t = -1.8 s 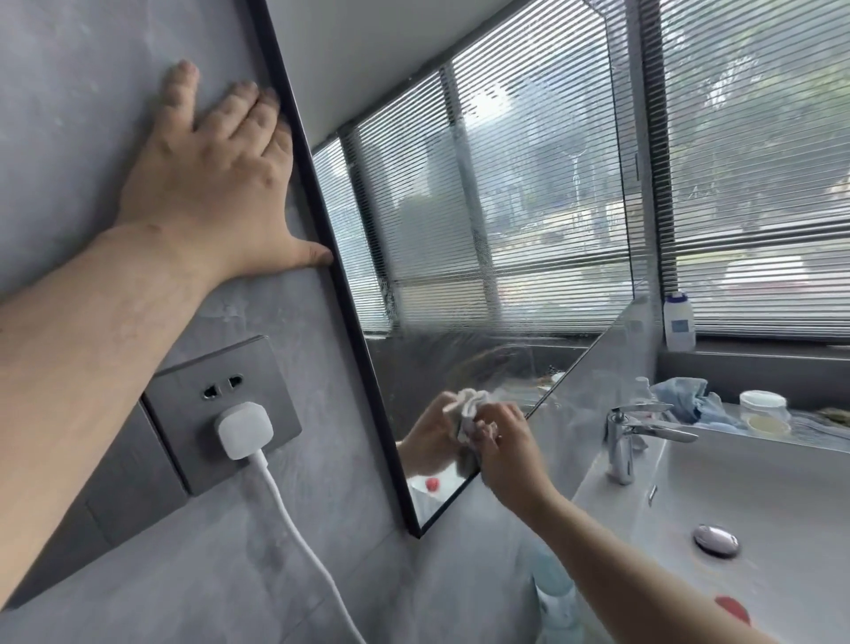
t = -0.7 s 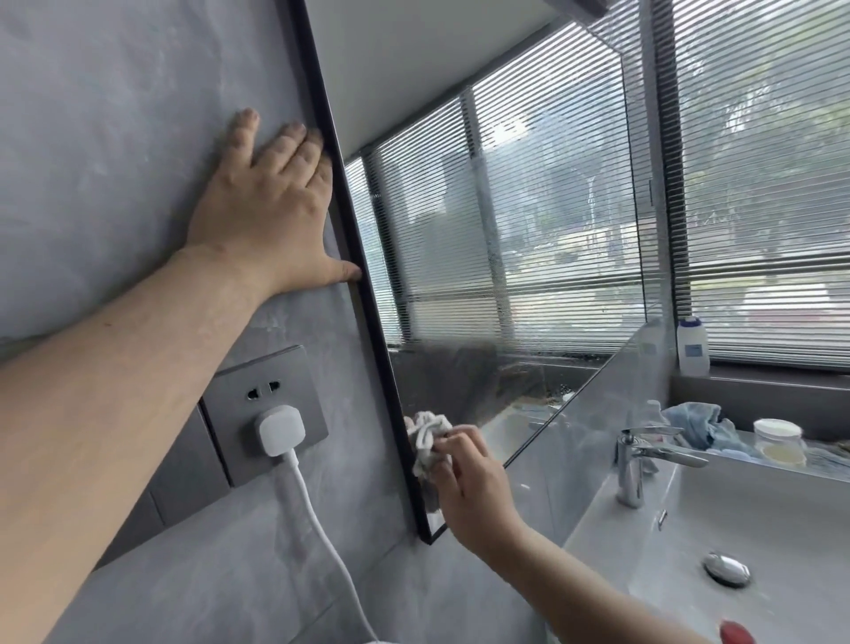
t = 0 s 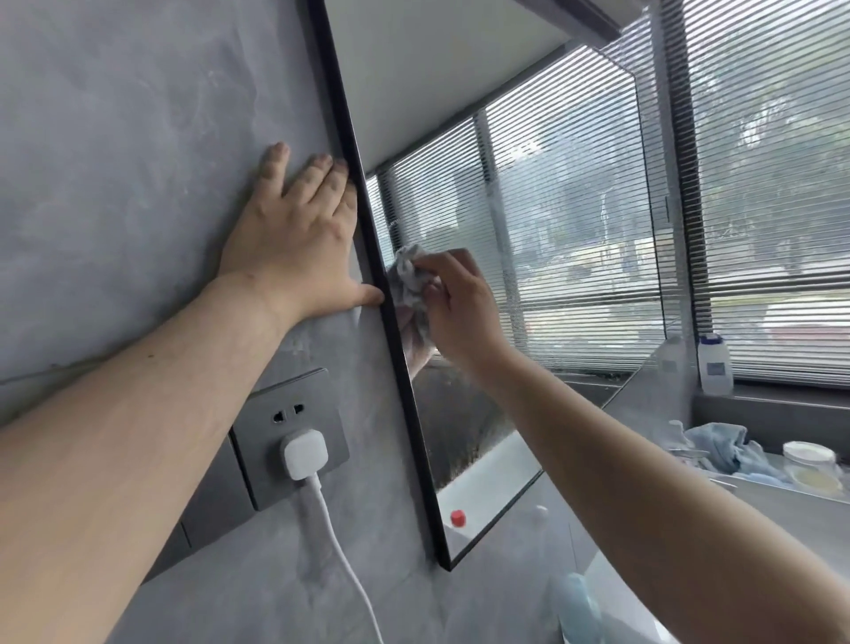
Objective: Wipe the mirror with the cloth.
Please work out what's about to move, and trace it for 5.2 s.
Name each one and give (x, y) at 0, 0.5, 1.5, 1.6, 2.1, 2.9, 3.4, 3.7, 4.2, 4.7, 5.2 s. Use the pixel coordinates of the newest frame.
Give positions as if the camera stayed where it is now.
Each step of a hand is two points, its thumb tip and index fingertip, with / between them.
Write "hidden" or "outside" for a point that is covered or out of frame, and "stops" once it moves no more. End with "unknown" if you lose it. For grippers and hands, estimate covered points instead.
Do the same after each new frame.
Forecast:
small gray dotted cloth: (412, 275) (450, 408) (427, 280) (435, 289) (404, 218) (352, 84) outside outside (356, 13) (372, 108) outside
left hand: (389, 293)/(343, 175) (391, 292)/(343, 174) (391, 284)/(348, 165) (395, 285)/(352, 169) (388, 292)/(337, 188) (330, 61)/outside (336, 53)/outside (342, 46)/outside stops
right hand: (434, 289)/(413, 269) (442, 442)/(431, 441) (430, 316)/(416, 302) (431, 332)/(419, 319) (405, 236)/(395, 222) (364, 100)/(348, 65) outside outside (350, 3)/outside (380, 124)/(373, 96) outside

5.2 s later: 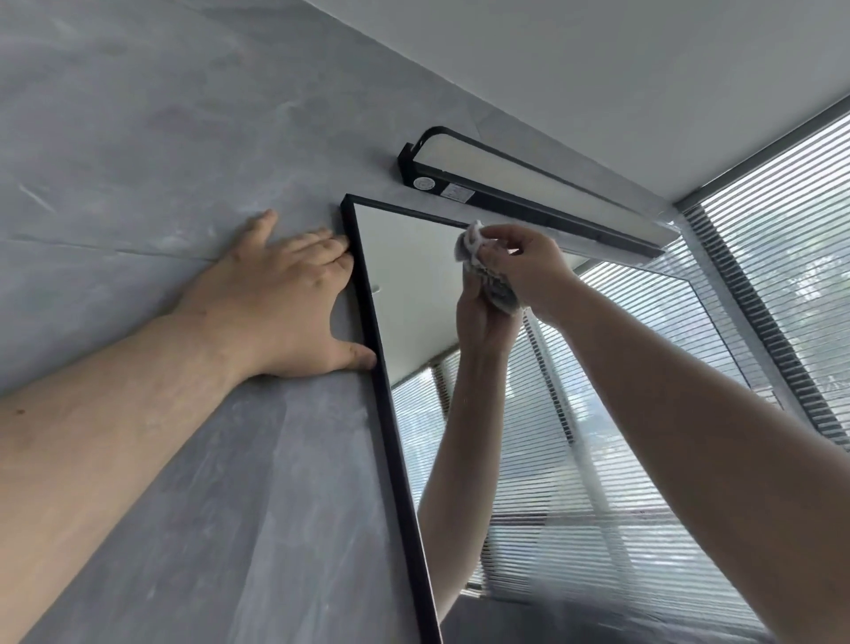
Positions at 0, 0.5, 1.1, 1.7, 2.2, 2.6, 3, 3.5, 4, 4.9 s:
small gray dotted cloth: (483, 266) (476, 509) (489, 290) (457, 385) (465, 304) (389, 248) (413, 434) (470, 420) (556, 411) (536, 480)
left hand: (388, 350)/(356, 241) (386, 355)/(350, 248) (387, 351)/(356, 241) (388, 350)/(354, 243) (385, 352)/(356, 244) (389, 355)/(359, 246) (386, 359)/(353, 258) (412, 454)/(357, 302) (417, 456)/(359, 297) (431, 543)/(371, 354)
right hand: (479, 253)/(480, 235) (484, 538)/(477, 502) (485, 270)/(487, 259) (455, 392)/(453, 360) (457, 290)/(457, 275) (380, 231)/(382, 215) (417, 453)/(406, 411) (477, 428)/(472, 400) (566, 393)/(554, 396) (550, 462)/(539, 466)

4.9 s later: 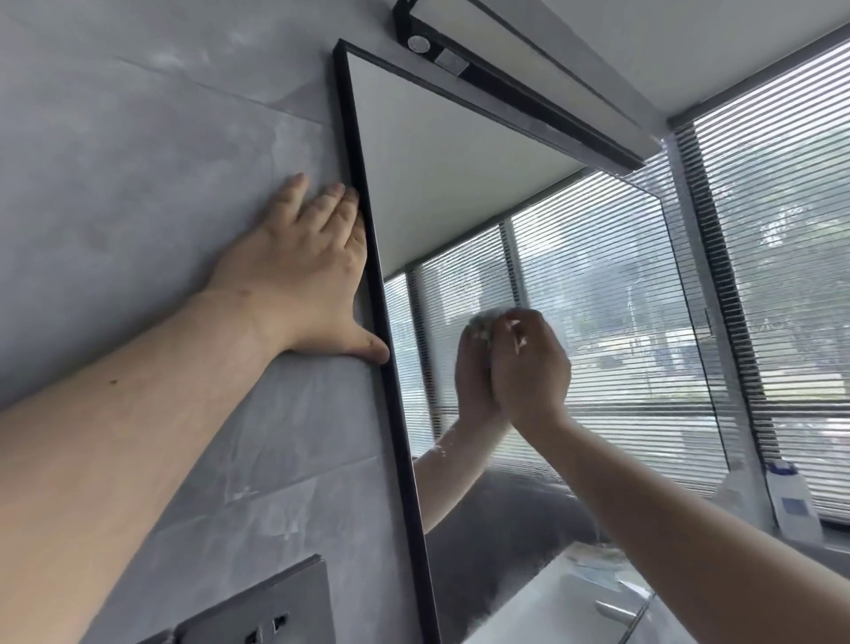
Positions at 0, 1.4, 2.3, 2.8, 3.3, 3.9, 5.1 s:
small gray dotted cloth: (490, 329) (552, 347) (560, 358) (454, 565) (562, 409) (480, 434) (464, 478)
left hand: (403, 353)/(359, 206) (404, 353)/(357, 207) (406, 355)/(358, 207) (400, 372)/(364, 245) (411, 402)/(369, 251) (409, 413)/(370, 270) (423, 457)/(374, 295)
right hand: (503, 317)/(494, 318) (563, 335)/(557, 341) (573, 357)/(565, 364) (467, 575)/(460, 559) (575, 404)/(568, 408) (488, 438)/(483, 432) (479, 488)/(469, 447)

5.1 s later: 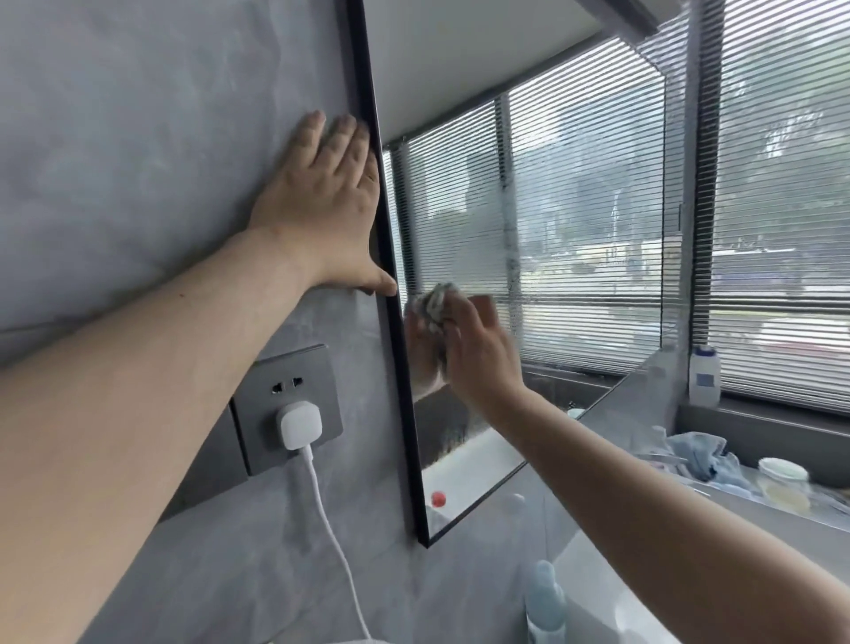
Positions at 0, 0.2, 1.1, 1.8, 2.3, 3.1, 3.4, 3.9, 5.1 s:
small gray dotted cloth: (440, 309) (428, 406) (462, 431) (435, 479) (539, 317) (430, 418) (456, 503) (536, 394) (455, 433)
left hand: (408, 281)/(368, 133) (410, 293)/(371, 136) (417, 331)/(373, 184) (418, 337)/(370, 195) stops
right hand: (452, 317)/(446, 286) (431, 421)/(427, 404) (464, 443)/(463, 436) (445, 491)/(438, 465) (545, 321)/(538, 308) (436, 433)/(429, 413) (461, 516)/(458, 509) (545, 393)/(539, 382) (461, 445)/(455, 431)

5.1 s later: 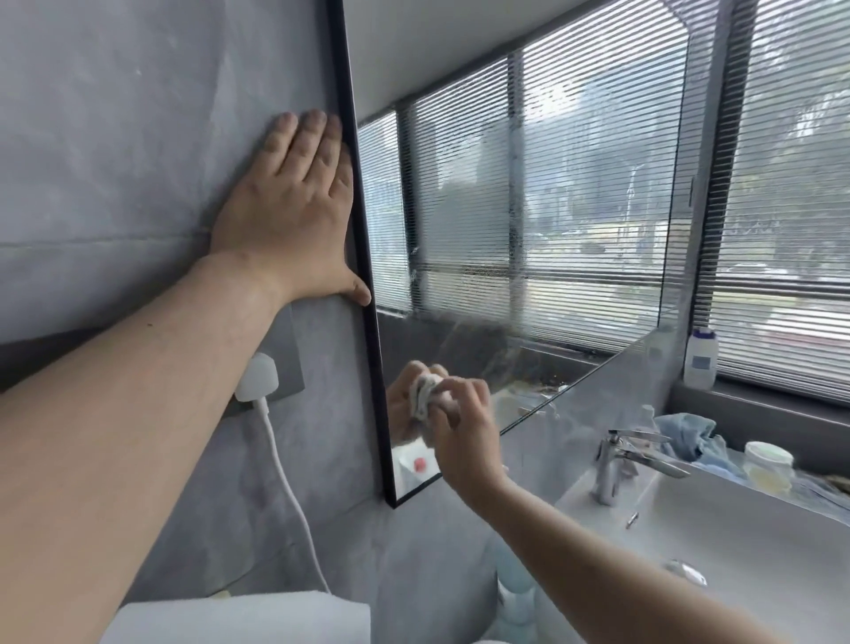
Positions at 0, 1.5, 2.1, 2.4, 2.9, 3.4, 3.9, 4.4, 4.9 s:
small gray dotted cloth: (429, 397) (413, 426) (493, 339) (541, 294) (535, 381) (505, 379) (430, 299) (436, 230) (421, 231)
left hand: (389, 295)/(339, 136) (385, 291)/(337, 134) (496, 248)/(479, 254) (565, 335)/(532, 323) (439, 274)/(448, 296) (464, 302)/(469, 325) (296, 57)/(289, 85) (336, 116)/outside (337, 110)/outside
right hand: (434, 410)/(428, 394) (422, 438)/(410, 434) (518, 303)/(500, 290) (602, 267)/(524, 273) (621, 300)/(593, 304) (545, 314)/(541, 291) (458, 259)/(444, 243) (424, 238)/(443, 194) (396, 252)/(403, 192)

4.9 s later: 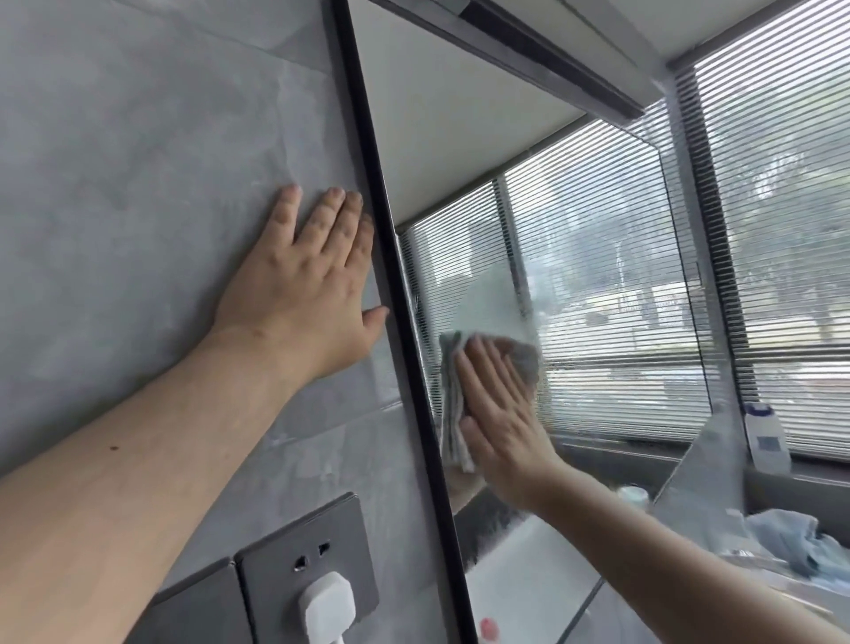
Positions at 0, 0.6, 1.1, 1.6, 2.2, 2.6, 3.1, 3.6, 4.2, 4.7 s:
small gray dotted cloth: (481, 389) (433, 225) (481, 308) (554, 290) (563, 272) (577, 291) (512, 151) (553, 179) (437, 238) (415, 213)
left hand: (392, 297)/(365, 195) (386, 300)/(358, 200) (394, 312)/(363, 210) (385, 324)/(353, 226) (387, 312)/(353, 226) (406, 295)/(350, 136) (420, 269)/(361, 114) (424, 269)/(365, 118) (415, 270)/(362, 116) (413, 269)/(366, 113)
right hand: (457, 415)/(456, 352) (406, 240)/(408, 186) (451, 322)/(455, 258) (534, 286)/(542, 260) (551, 262)/(555, 244) (553, 277)/(581, 265) (493, 140)/(517, 113) (543, 164)/(558, 151) (430, 257)/(425, 196) (420, 194)/(415, 153)

